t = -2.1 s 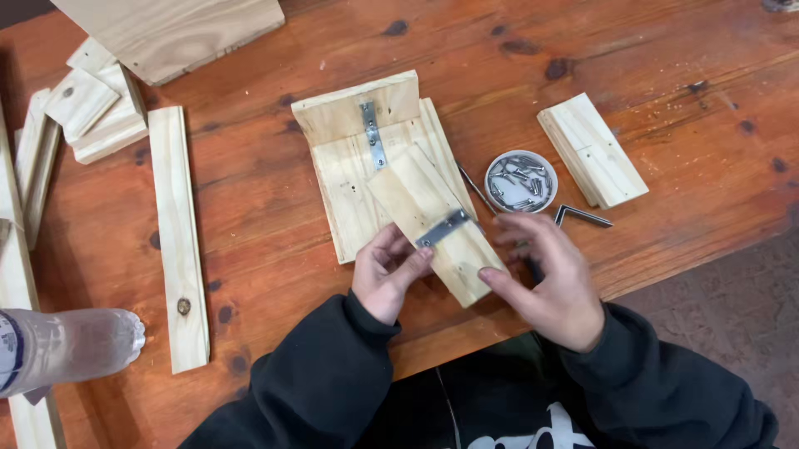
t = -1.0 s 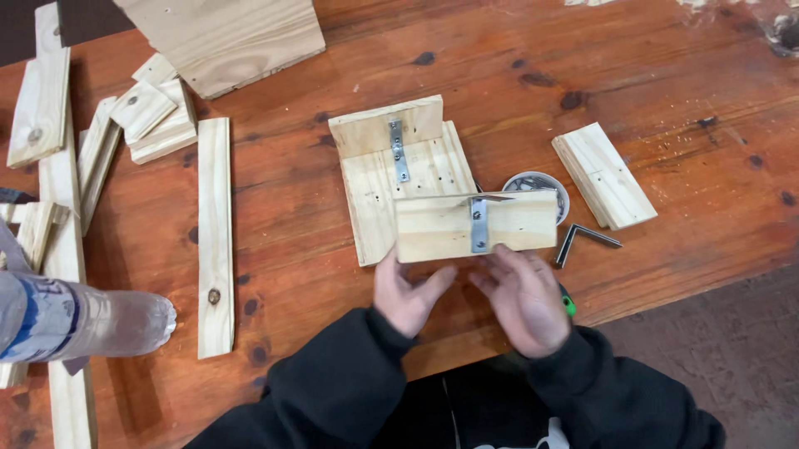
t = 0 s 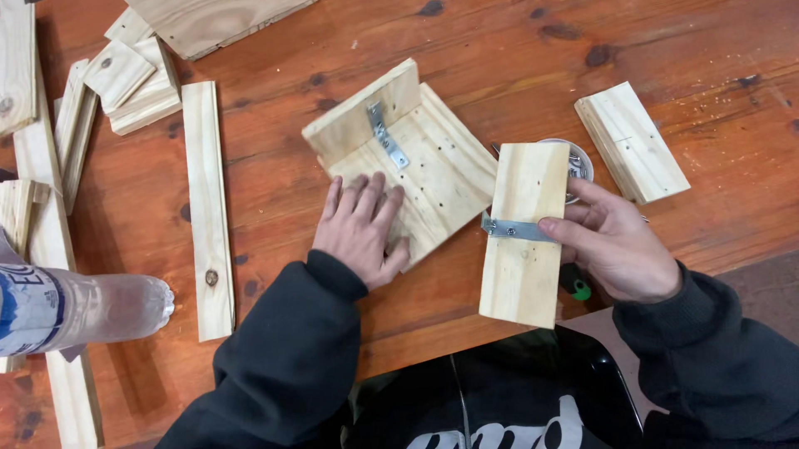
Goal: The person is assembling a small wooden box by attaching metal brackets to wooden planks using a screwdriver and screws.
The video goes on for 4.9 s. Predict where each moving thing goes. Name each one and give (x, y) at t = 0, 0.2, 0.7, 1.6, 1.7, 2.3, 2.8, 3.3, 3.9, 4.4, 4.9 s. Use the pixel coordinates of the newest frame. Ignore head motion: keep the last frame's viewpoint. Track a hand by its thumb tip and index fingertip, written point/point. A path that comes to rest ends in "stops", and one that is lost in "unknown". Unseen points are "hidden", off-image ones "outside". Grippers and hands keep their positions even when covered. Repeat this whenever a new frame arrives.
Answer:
small wooden plank with metal bracket: (524, 233) (533, 232) (511, 239) (499, 233) (498, 236) (499, 231) (500, 230) (500, 230) (493, 216) stops
wooden base board with attached side wall: (403, 173) (398, 198) (408, 242) (414, 248) stops
left hand: (407, 243)/(398, 189) (421, 272)/(398, 218) (476, 343)/(422, 260) (494, 306)/(430, 263) (500, 317)/(440, 265) (523, 319)/(462, 254) (508, 300)/(464, 253) (511, 298)/(464, 254) (513, 298)/(465, 250) (518, 291)/(467, 249) (515, 291)/(466, 249)
right hand: (542, 227)/(534, 183) (543, 223)/(539, 182) (511, 220)/(506, 143) (482, 201)/(479, 133) (485, 201)/(479, 135) (483, 203)/(479, 136) (483, 204)/(477, 137) (483, 202)/(477, 137) (551, 168)/(538, 150) (534, 189)/(540, 191) (532, 165)/(521, 158)

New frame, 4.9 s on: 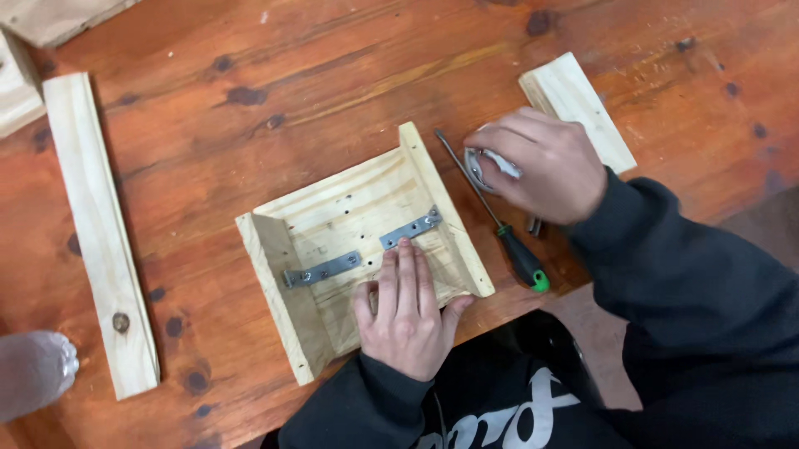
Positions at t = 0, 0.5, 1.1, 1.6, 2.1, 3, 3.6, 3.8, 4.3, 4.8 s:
screwdriver with black and green handle: (502, 229) (502, 229) (502, 229) (502, 229) (502, 229) (503, 233) (604, 114) (533, 150) (454, 181) (436, 184)
small silver screw: (474, 168) hidden hidden hidden hidden hidden (413, 226) stops
left hand: (473, 293)/(416, 250) (465, 292)/(410, 256) (463, 289)/(410, 253) (462, 289)/(407, 253) (462, 291)/(409, 254) (481, 291)/(408, 232) stops
right hand: (479, 150)/(467, 143) (394, 228)/(375, 229) (402, 210)/(395, 214) (399, 212)/(398, 218) (404, 221)/(405, 224) (513, 263)/(526, 239) (649, 134)/(673, 82) (578, 154)/(564, 112) (485, 173)/(476, 76) (435, 178)/(433, 100)

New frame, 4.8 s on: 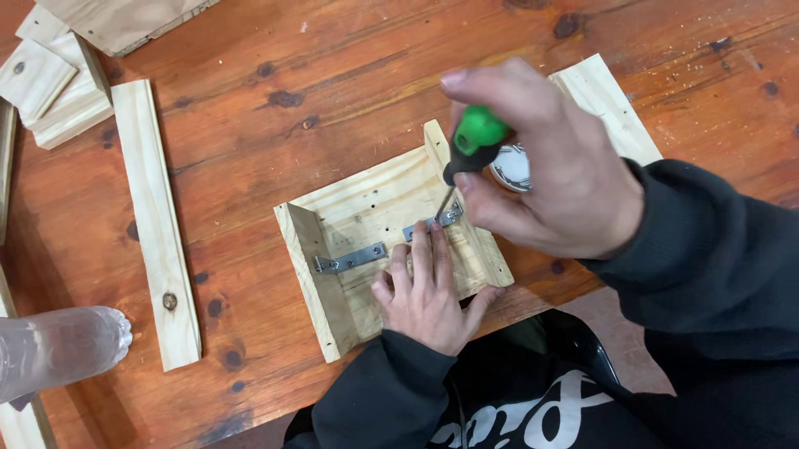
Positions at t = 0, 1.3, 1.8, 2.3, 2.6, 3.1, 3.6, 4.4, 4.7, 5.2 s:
screwdriver with black and green handle: (458, 170) (454, 177) (473, 159) (451, 188) (450, 182) (443, 195) (444, 183) (444, 189) (457, 175) (452, 186)
right hand: (457, 164)/(456, 89) (425, 188)/(445, 143) (442, 174)/(482, 104) (414, 185)/(437, 147) (455, 193)/(436, 136) (443, 237)/(411, 170) (436, 208)/(423, 154) (436, 205)/(440, 154) (422, 193)/(479, 139) (426, 211)/(470, 155)

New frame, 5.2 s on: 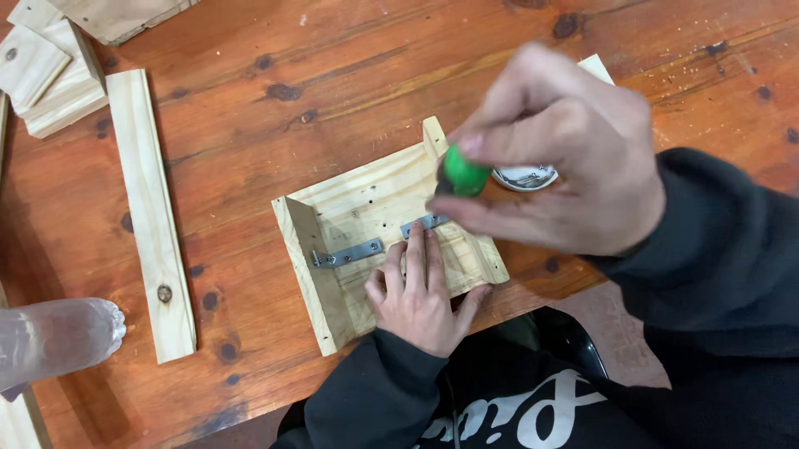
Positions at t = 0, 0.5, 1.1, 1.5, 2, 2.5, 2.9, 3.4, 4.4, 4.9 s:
screwdriver with black and green handle: (452, 182) (464, 170) (457, 175) (465, 184) (465, 165) (452, 181) (575, 142) (498, 207) (473, 146) (473, 146)
right hand: (426, 207)/(473, 152) (429, 173)/(481, 126) (442, 175)/(464, 120) (463, 192)/(473, 132) (442, 170)/(469, 109) (423, 192)/(444, 144) (588, 184)/(656, 195) (500, 236)/(522, 236) (538, 166)/(540, 167) (404, 218)/(402, 213)

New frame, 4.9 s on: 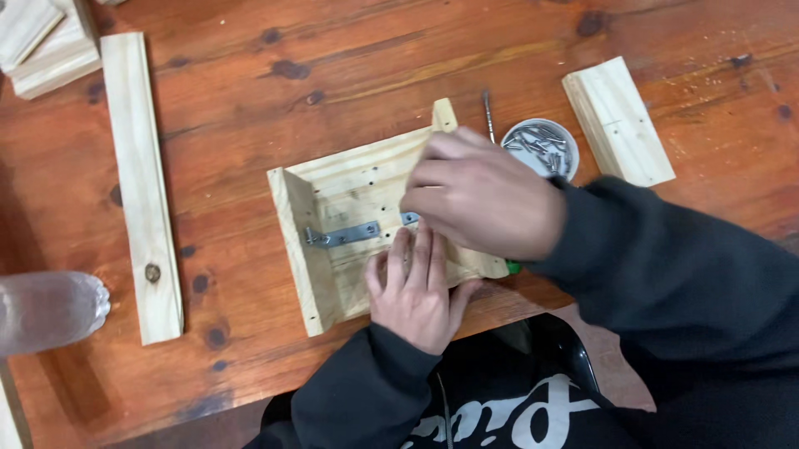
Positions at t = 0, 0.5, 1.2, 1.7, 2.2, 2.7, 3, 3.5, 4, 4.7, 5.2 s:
screwdriver with black and green handle: (492, 135) (492, 135) (492, 135) (499, 186) (533, 177) (490, 159) (468, 160) (461, 170) (429, 172) (440, 168) (444, 161)
left hand: (480, 275)/(435, 232) (476, 279)/(434, 234) (475, 280)/(434, 236) (469, 278)/(416, 234) (472, 280)/(419, 229) (466, 278)/(415, 230) (467, 279)/(416, 231) (466, 278)/(415, 230) (468, 278)/(416, 231) (464, 278)/(424, 241) (465, 278)/(425, 241)
right hand: (412, 213)/(410, 208) (411, 214)/(418, 218) (398, 217)/(414, 204) (522, 238)/(512, 234) (555, 211)/(534, 209) (507, 155)/(564, 68) (487, 158)/(514, 78) (488, 162)/(493, 96) (454, 167)/(441, 111) (412, 196)/(472, 119) (406, 181)/(459, 114)

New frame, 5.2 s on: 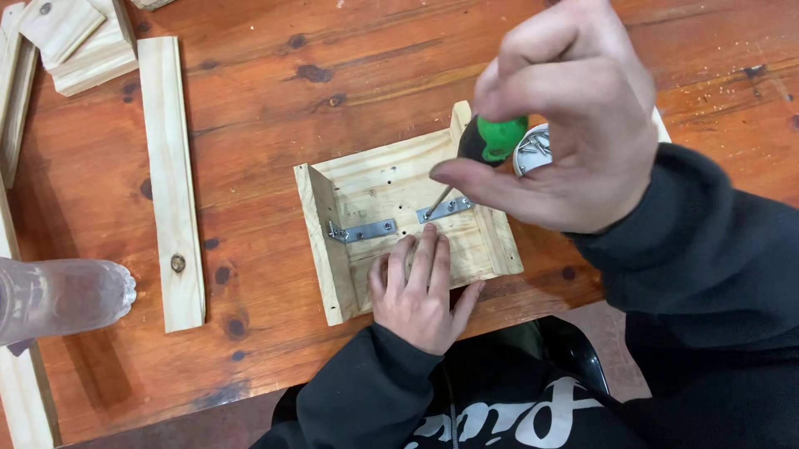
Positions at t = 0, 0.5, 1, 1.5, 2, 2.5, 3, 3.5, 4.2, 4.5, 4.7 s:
screwdriver with black and green handle: (467, 157) (462, 152) (451, 172) (456, 152) (449, 174) (456, 166) (458, 171) (447, 173) (443, 177) (438, 175) (435, 166)
left hand: (481, 275)/(442, 238) (480, 275)/(441, 238) (481, 277)/(443, 238) (482, 274)/(442, 235) (482, 273)/(441, 235) (481, 275)/(441, 236) (480, 276)/(440, 237) (480, 276)/(442, 237) (483, 280)/(442, 235) (463, 277)/(442, 233) (461, 273)/(440, 229)
right hand: (433, 173)/(487, 109) (441, 172)/(499, 95) (472, 169)/(488, 112) (466, 148)/(504, 82) (472, 152)/(458, 113) (452, 161)/(494, 92) (443, 185)/(497, 120) (454, 173)/(480, 117) (470, 173)/(478, 122) (448, 191)/(471, 130) (430, 178)/(464, 122)

